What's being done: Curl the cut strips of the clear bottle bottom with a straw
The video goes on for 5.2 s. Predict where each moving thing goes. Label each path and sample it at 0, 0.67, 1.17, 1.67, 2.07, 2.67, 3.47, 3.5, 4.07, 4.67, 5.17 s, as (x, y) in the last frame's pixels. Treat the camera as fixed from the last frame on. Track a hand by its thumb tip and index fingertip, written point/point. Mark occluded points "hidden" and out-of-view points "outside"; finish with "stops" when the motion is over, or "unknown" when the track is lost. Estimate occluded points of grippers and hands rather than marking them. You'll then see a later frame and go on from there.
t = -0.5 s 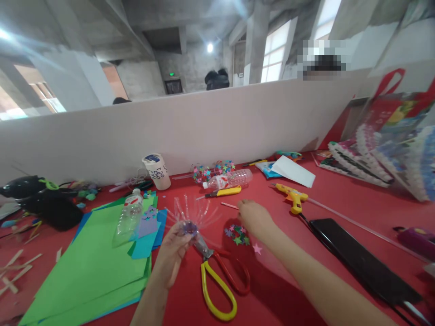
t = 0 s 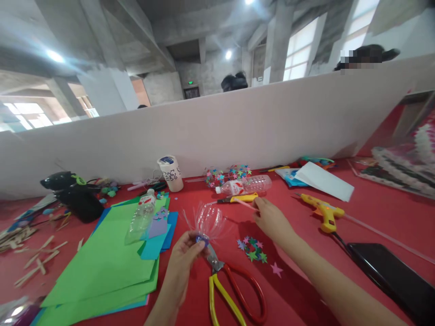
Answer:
clear plastic bottle piece cut into strips: (205, 229) (222, 202) (204, 220) (212, 229) (212, 229) (216, 233) (226, 258) (225, 260) (230, 312) (226, 317) (229, 270)
pink straw: (254, 208) (263, 188) (218, 233) (258, 236) (249, 224) (258, 214) (245, 225) (244, 231) (238, 276) outside (246, 256)
left hand: (205, 239)/(200, 236) (227, 211)/(217, 215) (211, 232)/(198, 229) (214, 241)/(206, 230) (214, 240)/(208, 231) (218, 246)/(212, 235) (201, 227)/(208, 227) (205, 229)/(212, 229) (218, 281)/(222, 281) (207, 288)/(224, 277) (216, 266)/(220, 259)
right hand: (247, 210)/(249, 205) (246, 200)/(249, 206) (220, 241)/(225, 248) (252, 239)/(249, 242) (256, 233)/(250, 238) (240, 220)/(244, 229) (241, 244)/(237, 249) (241, 248)/(236, 253) (241, 291)/(242, 296) outside (240, 262)/(237, 266)

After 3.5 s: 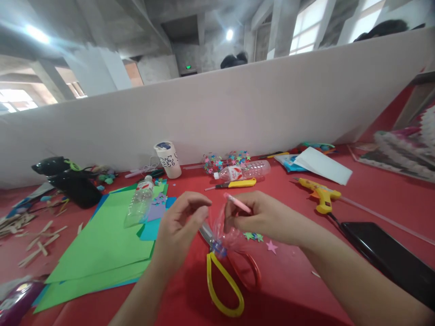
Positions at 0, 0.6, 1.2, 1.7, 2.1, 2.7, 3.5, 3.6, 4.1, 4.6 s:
clear plastic bottle piece cut into strips: (222, 237) (226, 284) (222, 289) (226, 248) (216, 264) (216, 267) (214, 268) (215, 263) (216, 274) (217, 267)
pink straw: (241, 206) (236, 247) (235, 295) (244, 225) (223, 271) (223, 266) (222, 271) (229, 270) (226, 266) (225, 257)
left hand: (202, 209)/(209, 209) (215, 258)/(219, 258) (204, 265)/(221, 255) (213, 246)/(218, 240) (193, 226)/(200, 223) (204, 254)/(211, 252) (199, 265)/(205, 271) (196, 263)/(204, 262) (226, 287)/(224, 278) (224, 278)/(221, 281)
right hand: (237, 226)/(233, 231) (237, 266)/(238, 270) (250, 316)/outside (236, 239)/(234, 243) (236, 277)/(232, 289) (224, 268)/(216, 277) (232, 269)/(226, 276) (233, 271)/(227, 278) (228, 269)/(233, 279) (236, 265)/(229, 271)

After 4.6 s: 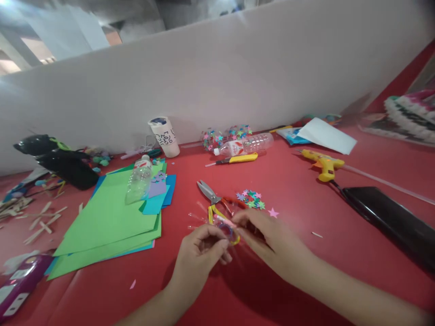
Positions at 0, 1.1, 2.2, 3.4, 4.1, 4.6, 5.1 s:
clear plastic bottle piece cut into strips: (220, 230) (227, 221) (222, 225) (221, 225) (223, 224) stops
pink straw: (228, 221) (237, 199) (223, 228) (220, 231) (223, 231) stops
left hand: (227, 240)/(224, 242) (230, 230)/(226, 233) (225, 239)/(228, 236) (227, 236)/(226, 236) (227, 236)/(226, 239) (227, 237)/(230, 238) (231, 236)/(229, 232)
right hand: (238, 227)/(232, 233) (251, 208)/(246, 211) (235, 229)/(230, 240) (238, 235)/(226, 236) (236, 232)/(232, 241) (234, 234)/(235, 242) (233, 228)/(232, 240)

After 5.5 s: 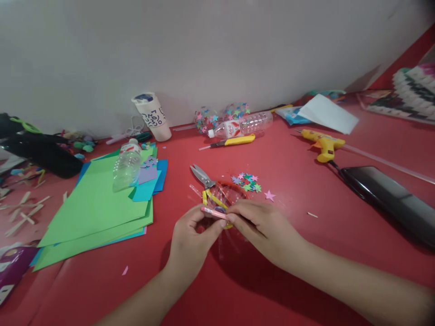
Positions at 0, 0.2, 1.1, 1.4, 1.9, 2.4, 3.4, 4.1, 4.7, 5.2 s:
right hand: (231, 213)/(235, 230) (231, 213)/(237, 231) (231, 212)/(225, 222) (232, 210)/(225, 219) (230, 212)/(225, 218) (227, 218)/(228, 224) (227, 214)/(233, 225) (227, 211)/(228, 221) stops

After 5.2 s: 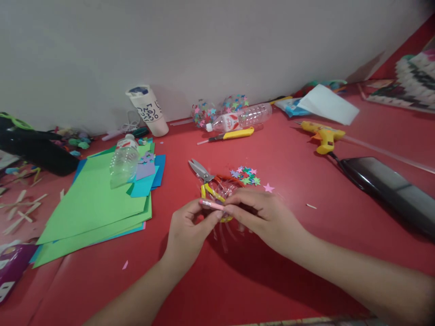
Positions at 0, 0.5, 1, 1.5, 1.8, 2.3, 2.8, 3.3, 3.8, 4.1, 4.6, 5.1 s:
clear plastic bottle piece cut into strips: (224, 203) (224, 202) (223, 203) (225, 204) (224, 204) (224, 204) (222, 203) (223, 204) (223, 204) (223, 205) (224, 212) (224, 214)
left hand: (220, 212)/(222, 211) (224, 216)/(225, 211) (222, 211)/(220, 201) (220, 212)/(224, 213) (220, 211)/(223, 212) (220, 214)/(220, 205) (222, 214)/(223, 210) (225, 214)/(225, 213) (223, 212)/(225, 213) (221, 214)/(226, 213) (218, 218)/(227, 217) (220, 216)/(224, 214)
right hand: (228, 205)/(227, 216) (229, 207)/(229, 217) (226, 206)/(227, 217) (229, 211)/(229, 219) (226, 210)/(228, 216) (227, 211)/(230, 216) (230, 210)/(230, 215) (230, 210)/(231, 216) (232, 209)/(231, 214) (231, 209)/(231, 216) (232, 213)/(234, 219) (231, 214)/(231, 220)

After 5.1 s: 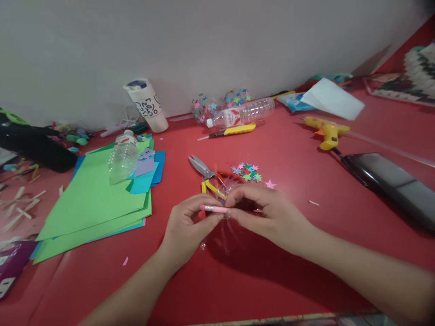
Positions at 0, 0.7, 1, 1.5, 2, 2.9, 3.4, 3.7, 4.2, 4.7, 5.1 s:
clear plastic bottle piece cut into strips: (225, 211) (225, 209) (225, 208) (225, 207) (225, 209) (227, 209) (225, 209) (224, 204) (224, 199) (225, 204) (225, 203)

